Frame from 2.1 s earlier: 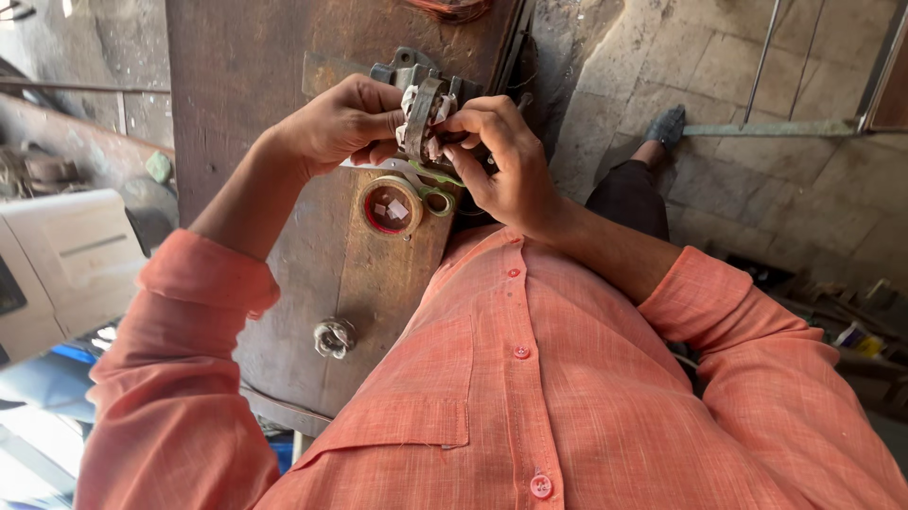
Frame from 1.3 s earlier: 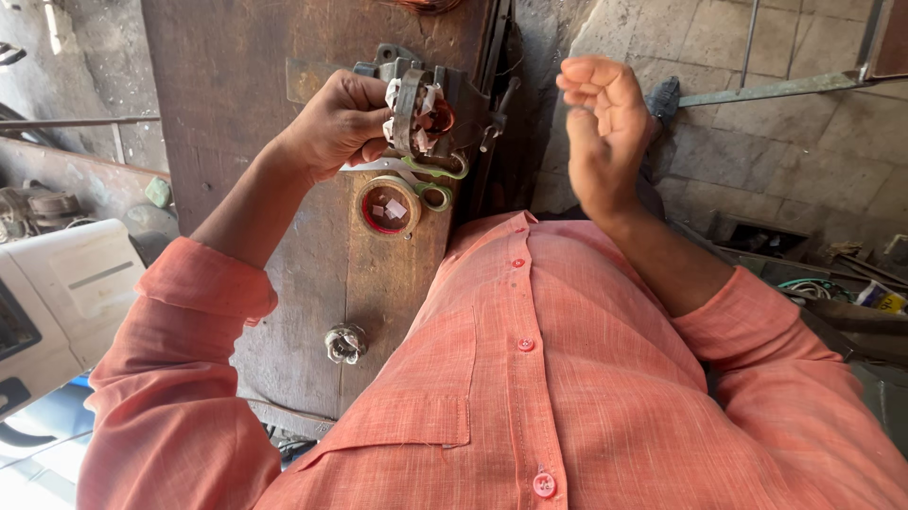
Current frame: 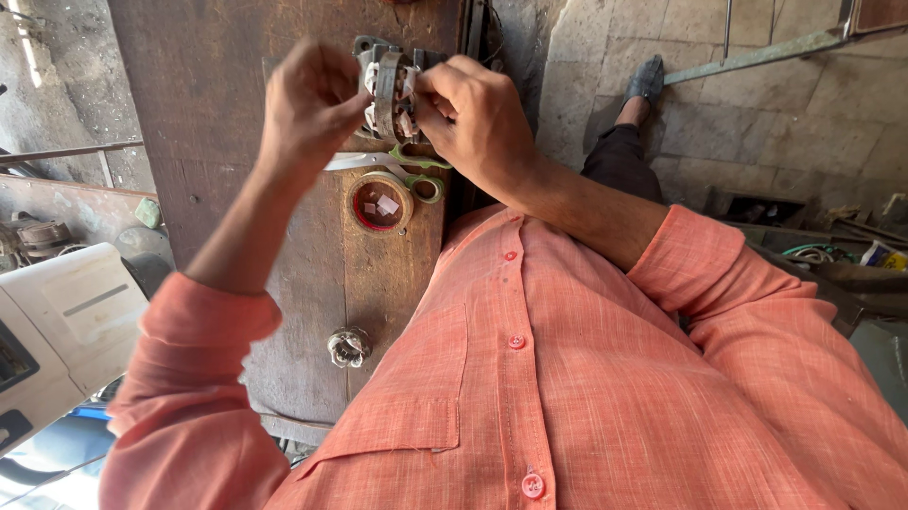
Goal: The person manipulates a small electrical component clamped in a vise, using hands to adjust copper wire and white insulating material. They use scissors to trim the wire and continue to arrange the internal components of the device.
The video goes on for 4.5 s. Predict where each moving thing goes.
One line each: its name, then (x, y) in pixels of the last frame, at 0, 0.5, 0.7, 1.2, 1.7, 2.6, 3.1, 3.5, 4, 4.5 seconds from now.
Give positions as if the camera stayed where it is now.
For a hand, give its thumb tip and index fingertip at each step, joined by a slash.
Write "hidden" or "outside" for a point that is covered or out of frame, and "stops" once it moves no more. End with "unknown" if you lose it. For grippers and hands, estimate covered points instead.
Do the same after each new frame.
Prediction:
green-handled scissors: (386, 160) (386, 160) (386, 160) (386, 160) (386, 160) (386, 160) (386, 160) (389, 152) (401, 140) (402, 169)
white insulating paper piece: hidden hidden hidden hidden hidden hidden hidden hidden (361, 192) (310, 209)
left hand: (364, 90)/(357, 73) (385, 98)/(388, 61) (388, 98)/(393, 60) (366, 99)/(378, 85) (367, 84)/(350, 77) (384, 99)/(401, 58) (332, 117)/(311, 92) (397, 195)/(382, 183) (354, 187)/(345, 169) (311, 210)/(295, 185)
right hand: (415, 101)/(421, 89) (411, 110)/(415, 88) (419, 117)/(425, 95) (411, 104)/(414, 89) (410, 99)/(416, 87) (415, 90)/(438, 88) (434, 143)/(450, 143) (423, 184)/(416, 167) (434, 168)/(402, 117) (426, 230)/(396, 176)

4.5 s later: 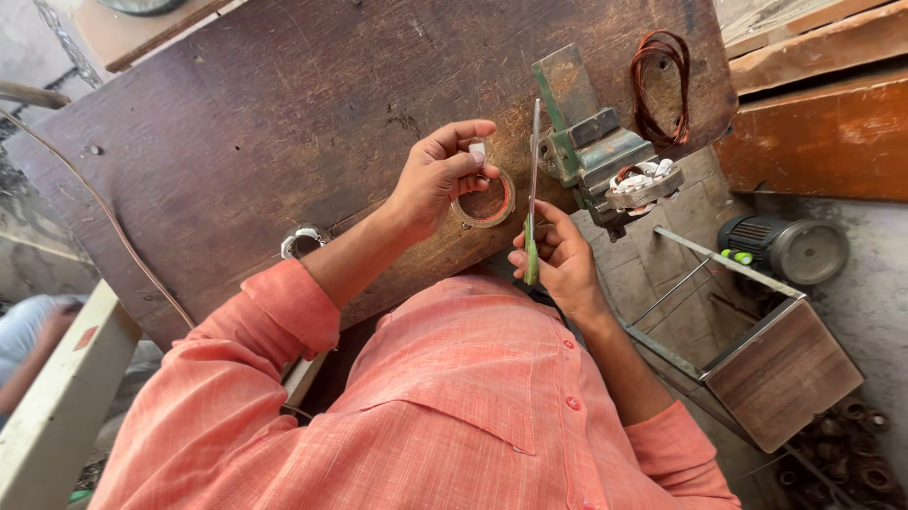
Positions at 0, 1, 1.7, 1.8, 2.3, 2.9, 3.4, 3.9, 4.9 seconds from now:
green-handled scissors: (532, 203) (506, 220) (501, 208) (502, 209) (534, 178) (528, 185) stops
white insulating paper piece: (477, 153) (489, 141) (494, 155) (493, 156) (509, 187) (588, 245) (665, 210) (633, 199) (637, 197)
left hand: (479, 156)/(490, 129) (478, 141)/(488, 125) (482, 156)/(484, 143) (480, 155)/(484, 144) (503, 183)/(507, 172) (572, 249)/(585, 235) (629, 143)/(649, 134) (632, 180)/(645, 178) (637, 181)/(638, 179)
right hand: (514, 256)/(531, 204) (496, 277)/(507, 214) (489, 262)/(499, 195) (489, 263)/(500, 198) (540, 225)/(558, 174) (581, 254)/(601, 239) (664, 220)/(676, 213) (637, 197)/(641, 204) (636, 202)/(649, 201)

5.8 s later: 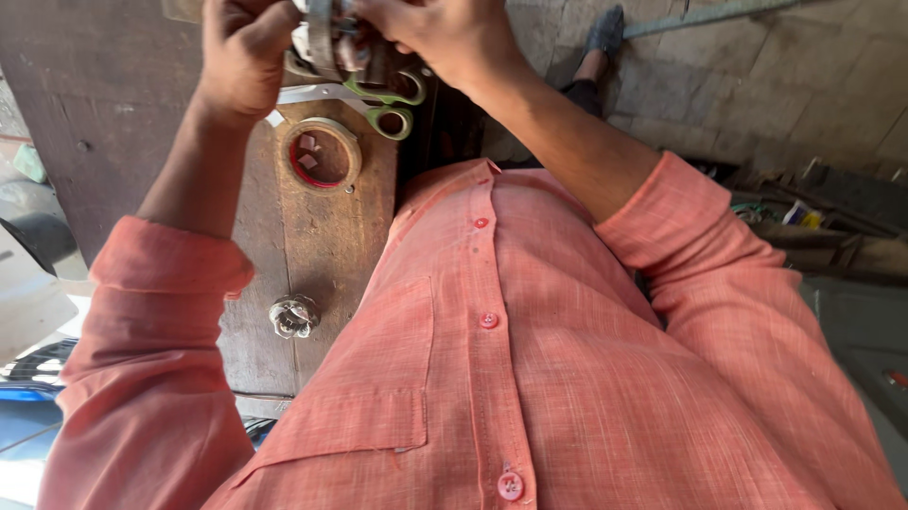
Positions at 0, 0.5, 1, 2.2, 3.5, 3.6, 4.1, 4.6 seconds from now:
left hand: outside/(318, 20) (302, 2)/(304, 14) (284, 30)/outside (304, 96)/(331, 67) (313, 87)/(336, 65) (310, 79)/(331, 62) (318, 115)/(316, 95) (358, 141)/(327, 91)

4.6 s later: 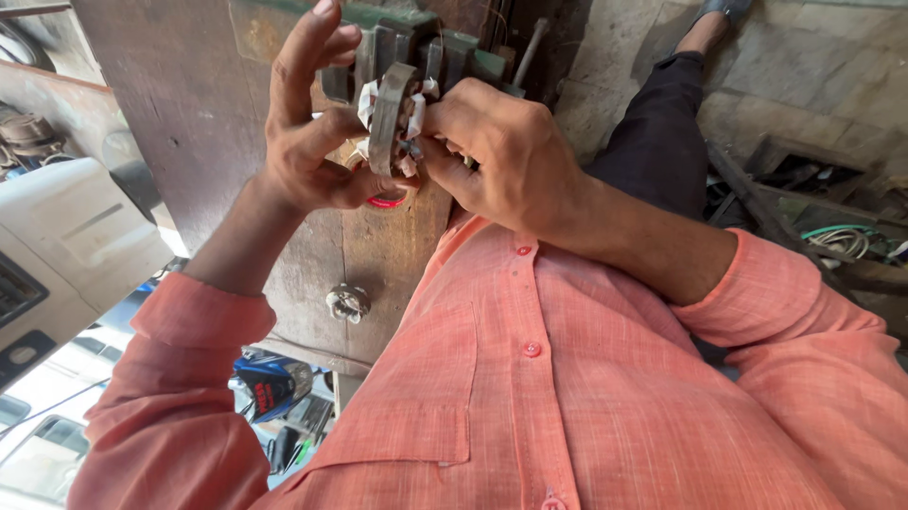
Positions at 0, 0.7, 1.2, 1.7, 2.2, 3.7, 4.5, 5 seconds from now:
green-handled scissors: (389, 126) (389, 126) (389, 126) (389, 126) (389, 126) (389, 126) (389, 126) (423, 95)
small white insulating paper offcut: (337, 130) (337, 130) (342, 133) (374, 165) (422, 213) (425, 126) (379, 203) (316, 181)
left hand: (415, 171)/(388, 117) (374, 168)/(367, 161) (349, 113)/(338, 106) (376, 162)/(367, 137) (422, 214)/(413, 181) (416, 203)/(407, 137) (384, 204)/(386, 193) (324, 180)/(320, 158)
right hand: (419, 150)/(419, 122) (461, 184)/(450, 171) (451, 188)/(441, 177) (427, 216)/(409, 195) (439, 211)/(434, 190) (435, 139)/(435, 119) (420, 213)/(393, 194) (480, 119)/(433, 67)

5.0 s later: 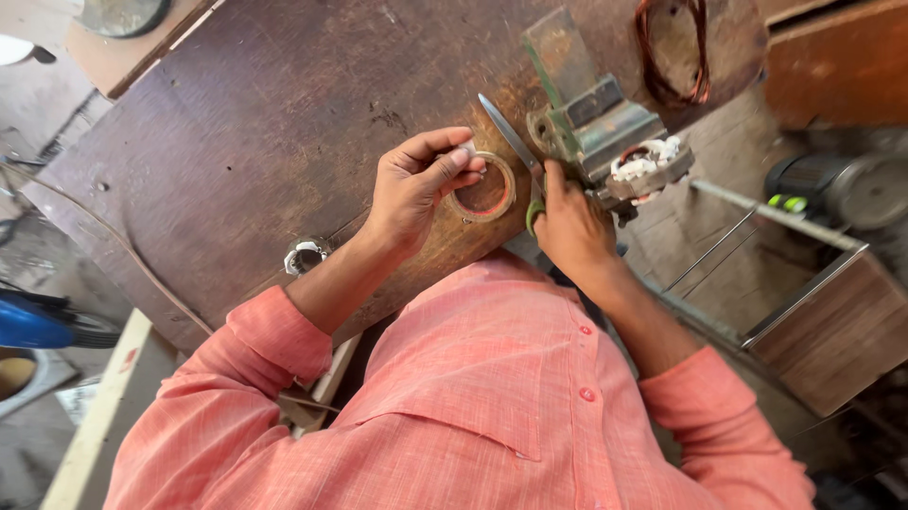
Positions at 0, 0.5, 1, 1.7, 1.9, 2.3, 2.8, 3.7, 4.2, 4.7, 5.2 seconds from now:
green-handled scissors: (532, 166) (511, 182) (519, 185) (548, 179) stops
small white insulating paper offcut: (467, 149) (493, 143) (498, 139) (543, 214) (567, 235) (604, 235) (626, 197) (626, 197) hidden hidden hidden
left hand: (458, 153)/(465, 136) (484, 146)/(489, 132) (490, 143)/(495, 130) (532, 217)/(540, 197) (558, 231)/(570, 214) (579, 218)/(589, 204) (585, 214)/(593, 158) (582, 219)/(585, 169) (597, 214)/(594, 162) (604, 140)/(580, 135) (572, 147)/(550, 153)
right hand: (548, 211)/(552, 157) (498, 258)/(522, 174) (507, 252)/(534, 177) (540, 235)/(557, 212) (566, 247)/(585, 231) (608, 239)/(622, 228) (625, 205)/(639, 193) (625, 197)/(637, 191) (611, 207)/(633, 188) (607, 209)/(635, 177) (603, 207)/(633, 184)

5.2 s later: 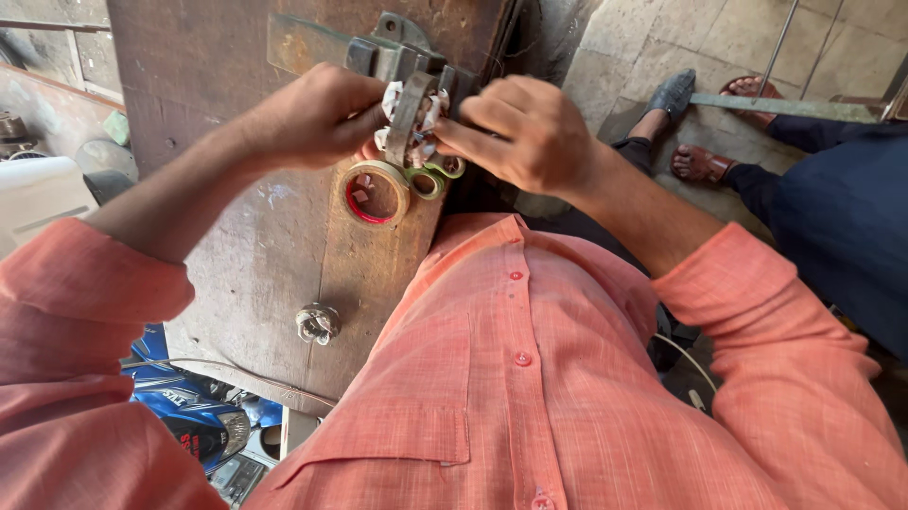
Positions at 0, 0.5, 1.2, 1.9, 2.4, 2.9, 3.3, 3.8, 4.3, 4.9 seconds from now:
thin copper wire strand: hidden hidden (446, 167) (488, 125) (459, 188) (526, 158) (596, 121) (579, 284) (455, 187) (452, 201)
left hand: (394, 111)/(389, 126) (376, 113)/(389, 155) (436, 187)/(444, 168) (470, 217)/(469, 169) (441, 212)/(436, 181) (446, 202)/(442, 174) (442, 207)/(439, 186) (494, 205)/(481, 158) (456, 230)/(450, 216) (353, 284)/(362, 260)
right hand: (441, 154)/(428, 124) (490, 136)/(493, 100) (463, 197)/(467, 191) (507, 84)/(493, 59) (485, 201)/(486, 192) (626, 115)/(631, 116) (809, 37)/(805, 35) (717, 375)/(712, 360) (462, 174)/(463, 146) (526, 126)/(527, 140)

